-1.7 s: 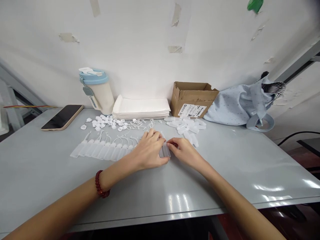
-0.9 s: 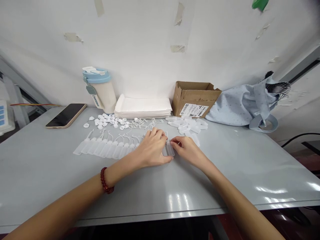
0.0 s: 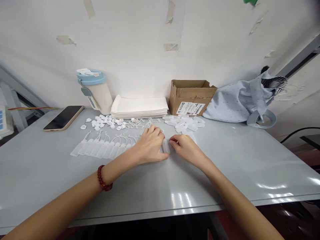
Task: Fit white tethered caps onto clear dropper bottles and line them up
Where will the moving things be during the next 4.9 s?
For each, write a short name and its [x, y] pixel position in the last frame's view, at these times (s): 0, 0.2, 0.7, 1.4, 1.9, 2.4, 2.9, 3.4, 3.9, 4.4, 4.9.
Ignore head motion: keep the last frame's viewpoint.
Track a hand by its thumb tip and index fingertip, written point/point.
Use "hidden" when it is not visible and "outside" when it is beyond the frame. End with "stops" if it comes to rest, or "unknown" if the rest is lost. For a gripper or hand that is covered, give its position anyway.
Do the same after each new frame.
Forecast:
clear dropper bottle: [186, 133] [186, 133] [186, 133] [186, 133] [186, 133] [186, 133] [186, 133] [185, 136] [184, 136] [175, 132] [147, 144]
white tethered cap: hidden hidden hidden hidden hidden hidden hidden [126, 124] [119, 115] [130, 120] [149, 140]
left hand: [167, 153]/[164, 143] [164, 153]/[162, 143] [162, 152]/[160, 144] [164, 154]/[161, 143] [163, 154]/[161, 144] [165, 156]/[160, 141] [125, 125]/[127, 126] [125, 125]/[125, 127] [117, 114]/[118, 115] [129, 122]/[130, 122] [143, 142]/[151, 143]
right hand: [173, 142]/[170, 148] [171, 143]/[168, 148] [167, 143]/[164, 148] [168, 143]/[164, 148] [167, 143]/[165, 148] [168, 142]/[165, 146] [186, 132]/[183, 130] [188, 132]/[185, 131] [187, 134]/[186, 132] [178, 133]/[179, 131] [154, 151]/[151, 146]

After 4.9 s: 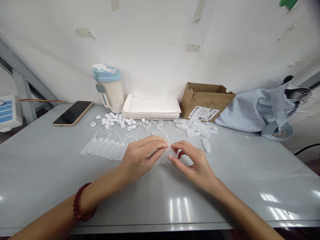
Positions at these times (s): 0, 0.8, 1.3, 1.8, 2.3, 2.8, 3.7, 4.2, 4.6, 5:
clear dropper bottle: [173, 153] [174, 145] [171, 152] [171, 155] [172, 155] [174, 152] [184, 153] [187, 155] [184, 155] [184, 155]
white tethered cap: [169, 146] [166, 144] [169, 144] [171, 145] [172, 146] [173, 144] [182, 141] hidden hidden hidden
left hand: [163, 147]/[171, 150] [163, 147]/[169, 150] [163, 151]/[171, 151] [164, 154]/[173, 152] [164, 153]/[172, 149] [162, 155]/[174, 149] [185, 161]/[184, 145] [184, 158]/[182, 148] [183, 158]/[180, 148] [183, 160]/[177, 148]
right hand: [172, 158]/[168, 152] [178, 149]/[185, 151] [170, 160]/[172, 144] [171, 159]/[170, 144] [172, 158]/[173, 147] [175, 153]/[174, 144] [186, 140]/[184, 148] [189, 149]/[192, 158] [186, 149]/[183, 155] [186, 148]/[181, 153]

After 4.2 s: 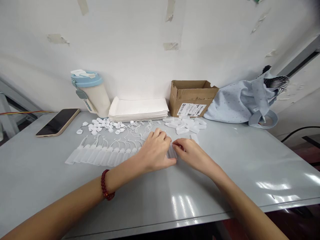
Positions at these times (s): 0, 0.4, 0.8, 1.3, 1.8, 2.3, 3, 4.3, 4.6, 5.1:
clear dropper bottle: [195, 139] [195, 139] [195, 139] [195, 139] [195, 139] [195, 139] [193, 141] [164, 142] [164, 143] [161, 147]
white tethered cap: hidden hidden hidden hidden hidden hidden [124, 131] [138, 147] [140, 151] [140, 150]
left hand: [172, 156]/[170, 146] [171, 157]/[168, 146] [171, 158]/[166, 147] [173, 160]/[167, 147] [167, 153]/[160, 142] [117, 129]/[121, 129] [124, 135]/[125, 138] [138, 143]/[136, 153] [141, 146]/[139, 156] [142, 144]/[139, 153]
right hand: [177, 146]/[180, 155] [174, 147]/[172, 153] [173, 146]/[170, 152] [174, 146]/[171, 150] [175, 146]/[171, 142] [197, 136]/[190, 133] [200, 143]/[188, 140] [165, 146]/[162, 140] [164, 147]/[161, 141] [162, 151]/[159, 143]

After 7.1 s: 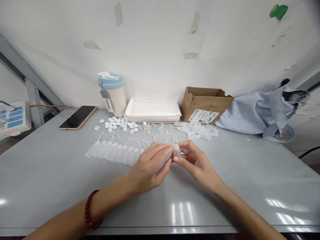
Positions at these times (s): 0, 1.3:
clear dropper bottle: [177, 153] [190, 156]
white tethered cap: [176, 145] [190, 147]
left hand: [169, 161]/[180, 151] [197, 167]/[188, 149]
right hand: [175, 157]/[175, 150] [197, 148]/[194, 156]

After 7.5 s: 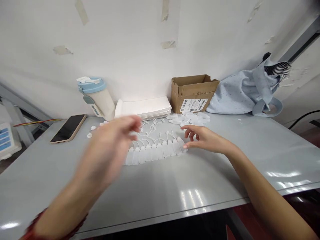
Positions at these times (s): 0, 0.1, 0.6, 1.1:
left hand: [144, 124]/[151, 126] [156, 132]/[162, 135] [171, 142]/[180, 142] [175, 150]/[185, 147]
right hand: [183, 145]/[179, 131] [181, 139]/[178, 131] [181, 146]/[174, 148] [183, 147]/[177, 154]

